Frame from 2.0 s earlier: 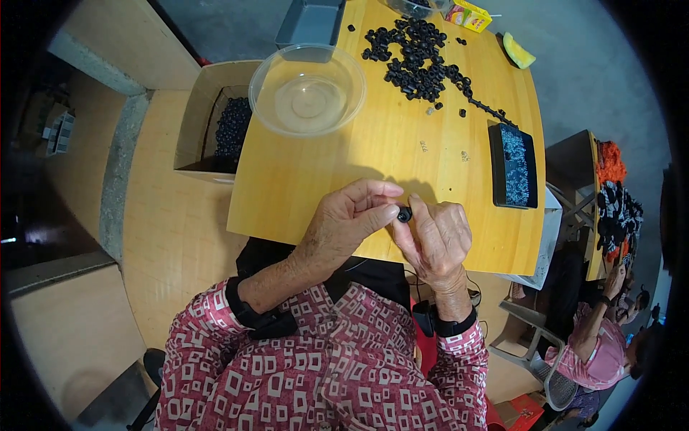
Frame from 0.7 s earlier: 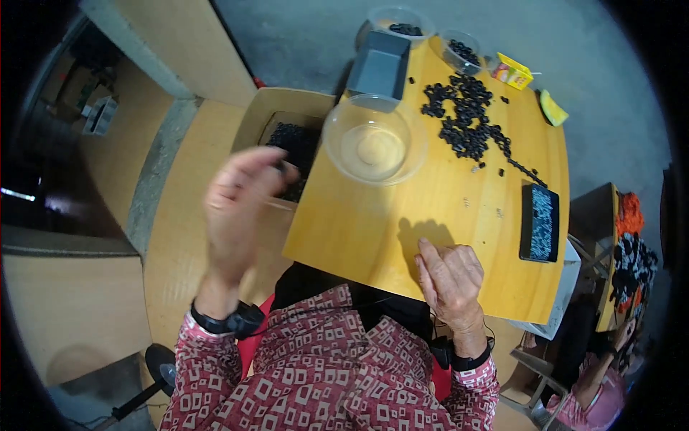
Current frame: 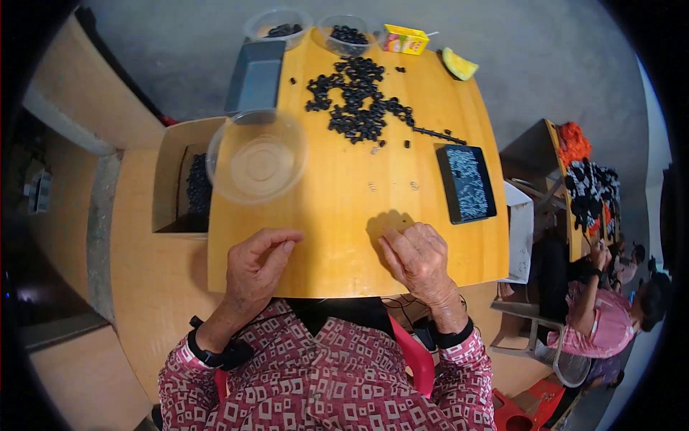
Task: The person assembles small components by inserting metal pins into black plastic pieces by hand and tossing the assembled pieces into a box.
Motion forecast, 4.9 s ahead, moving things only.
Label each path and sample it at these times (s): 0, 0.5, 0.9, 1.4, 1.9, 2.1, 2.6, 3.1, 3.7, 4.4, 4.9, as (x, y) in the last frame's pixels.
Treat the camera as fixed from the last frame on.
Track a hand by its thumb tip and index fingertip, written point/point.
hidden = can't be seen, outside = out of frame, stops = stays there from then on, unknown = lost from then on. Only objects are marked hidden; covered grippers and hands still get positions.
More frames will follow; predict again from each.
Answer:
right hand: (386, 241)/(390, 235) (444, 206)/(449, 202) (461, 169)/(461, 155) (455, 180)/(455, 173) (390, 169)/(388, 156) (388, 147)/(385, 135) (396, 91)/(394, 84) (367, 91)/(361, 84) (361, 125)/(354, 103) (350, 247)/(348, 226) (348, 248)/(353, 231)

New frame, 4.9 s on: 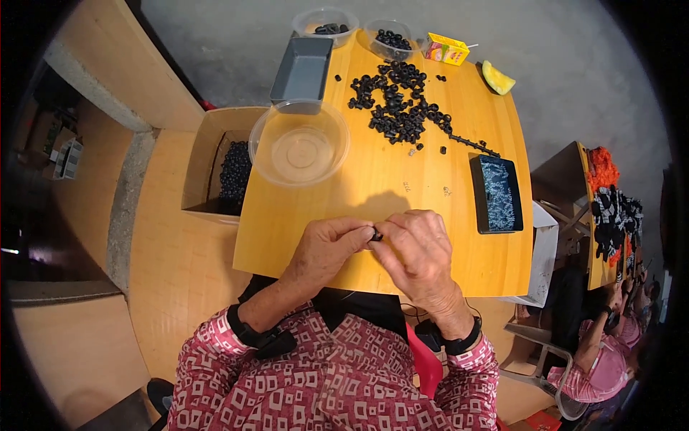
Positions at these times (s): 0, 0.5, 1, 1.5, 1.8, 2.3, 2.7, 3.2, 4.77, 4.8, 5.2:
black plastic ring housing: (376, 235) (373, 226) (369, 230) (362, 226) (363, 227) (365, 227) (376, 238) (382, 247) (370, 231) stops
small metal spring pin: (406, 186) (406, 186) (406, 186) (406, 186) (402, 197) (395, 216) (388, 234) (387, 248) hidden hidden hidden
small black plastic plunger: (420, 147) (420, 147) (420, 147) (420, 147) (420, 147) (420, 147) (420, 147) (420, 147) (413, 176) (408, 187) (391, 228)
left hand: (368, 231)/(372, 234) (364, 227)/(369, 222) (361, 229)/(365, 218) (358, 229)/(361, 220) (359, 231)/(360, 220) (361, 231)/(364, 220) (370, 243)/(374, 231) (375, 254)/(379, 240) (365, 236)/(370, 226) (365, 234)/(370, 223) (365, 231)/(371, 221)
right hand: (378, 243)/(385, 226) (377, 236)/(380, 220) (373, 237)/(375, 220) (451, 169)/(452, 157) (413, 189)/(415, 180) (409, 197)/(410, 189) (397, 237)/(400, 232) (390, 257)/(392, 244) (418, 182)/(419, 175) (414, 194)/(415, 187) (394, 238)/(397, 227)

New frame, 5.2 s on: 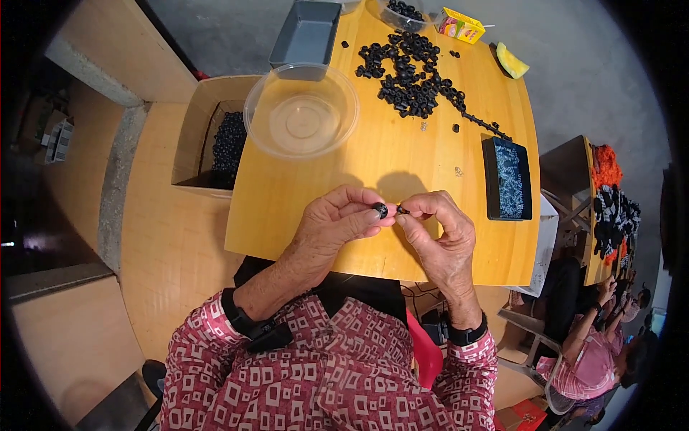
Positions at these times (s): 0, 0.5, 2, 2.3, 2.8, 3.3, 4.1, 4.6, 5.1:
black plastic ring housing: (379, 210) (380, 209) (385, 219) (390, 224) (389, 227) (390, 227) (382, 228) (386, 226) (389, 224)
small black plastic plunger: (401, 209) (396, 222) (407, 222) (405, 224) (398, 230) (396, 227) (387, 229) hidden hidden
left hand: (373, 210)/(379, 200) (373, 213)/(377, 201) (378, 224)/(383, 210) (381, 228)/(387, 214) (383, 231)/(388, 219) (383, 229)/(388, 218) (382, 229)/(388, 225) (385, 228)/(393, 228) (387, 225)/(396, 223)
right hand: (402, 220)/(407, 207) (394, 228)/(398, 216) (406, 229)/(413, 218) (406, 232)/(411, 219) (403, 237)/(404, 222) (392, 238)/(399, 216) (386, 239)/(389, 216) (384, 240)/(391, 215) (385, 238)/(396, 210)

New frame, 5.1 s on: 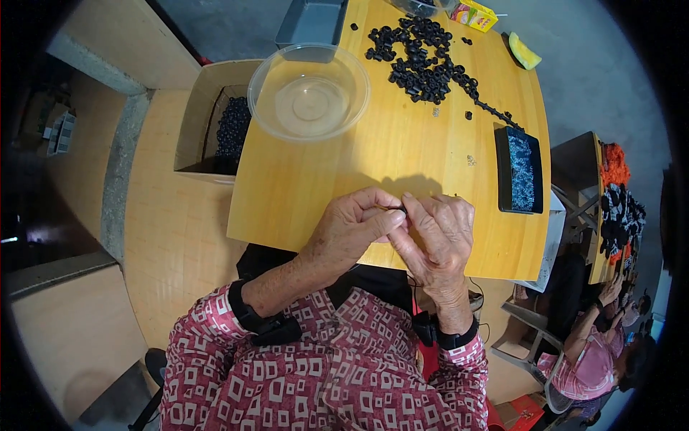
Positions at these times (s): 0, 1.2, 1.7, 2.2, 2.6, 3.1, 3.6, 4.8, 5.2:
black plastic ring housing: (399, 211) (396, 219) (396, 220) (405, 228) (405, 225) (407, 225) (407, 223) (405, 231) (403, 232)
left hand: (397, 213)/(406, 211) (392, 215)/(394, 214) (392, 217)/(393, 216) (403, 226)/(406, 228) (401, 223)/(406, 227) (402, 227)/(406, 233) (401, 223)/(408, 228) (399, 234)/(400, 242) (397, 224)/(401, 233)
right hand: (395, 226)/(408, 197) (396, 228)/(411, 208) (392, 234)/(409, 208) (398, 234)/(413, 214) (392, 234)/(409, 210) (391, 236)/(411, 210) (394, 236)/(410, 209) (393, 236)/(410, 222) (396, 232)/(413, 228)

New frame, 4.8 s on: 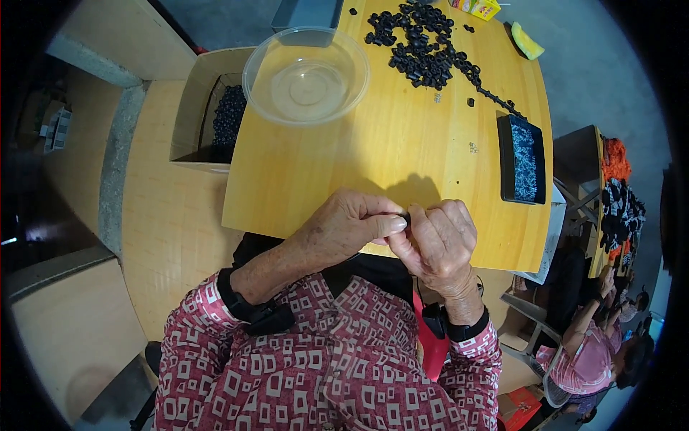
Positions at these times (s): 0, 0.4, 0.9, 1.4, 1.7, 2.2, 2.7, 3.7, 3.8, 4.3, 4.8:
left hand: (400, 222)/(401, 230) (398, 212)/(402, 221) (397, 230)/(398, 230) (398, 226)/(401, 227) (397, 230)/(399, 228) (399, 223)/(401, 219) (398, 210)/(403, 209) (400, 221)/(406, 196) (399, 221)/(406, 194) (397, 227)/(401, 191) (391, 224)/(394, 208)
right hand: (394, 224)/(412, 210) (397, 220)/(415, 216) (401, 228)/(416, 219) (401, 230)/(416, 222) (400, 229)/(415, 218) (396, 228)/(413, 210) (402, 222)/(420, 207) (400, 222)/(415, 211) (400, 225)/(413, 210) (408, 229)/(409, 211) (409, 226)/(413, 217)

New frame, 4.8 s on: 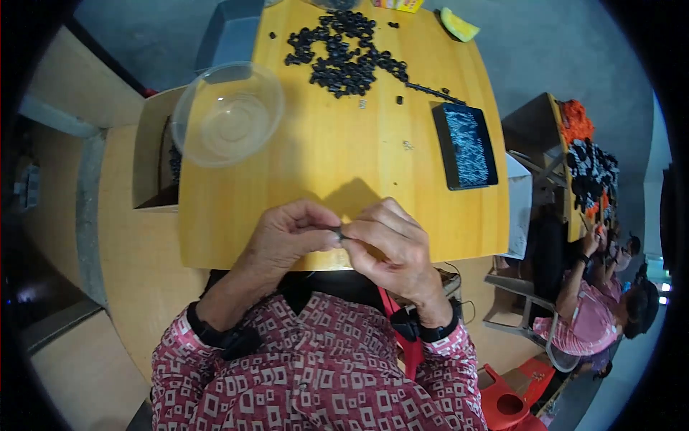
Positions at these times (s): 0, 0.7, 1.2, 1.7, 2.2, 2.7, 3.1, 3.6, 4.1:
black plastic ring housing: (336, 232) (342, 230) (342, 224) (348, 228) (353, 230) (355, 233) (351, 233) (356, 232) (354, 226)
small black plastic plunger: (342, 236) (350, 240) (358, 232) (362, 230) (370, 233) (365, 235) (360, 234) hidden hidden
left hand: (334, 239)/(335, 223) (337, 235)/(339, 222) (335, 231)/(341, 211) (345, 240)/(351, 221) (347, 243)/(353, 224) (344, 244)/(354, 227) (345, 244)/(352, 228) (346, 240)/(351, 227) (345, 231)/(343, 204)
right hand: (351, 238)/(351, 230) (352, 246)/(357, 242) (355, 242)/(361, 230) (354, 243)/(367, 226) (359, 246)/(373, 228) (357, 246)/(369, 228) (361, 242)/(365, 228) (360, 241)/(363, 225) (350, 236)/(359, 214)

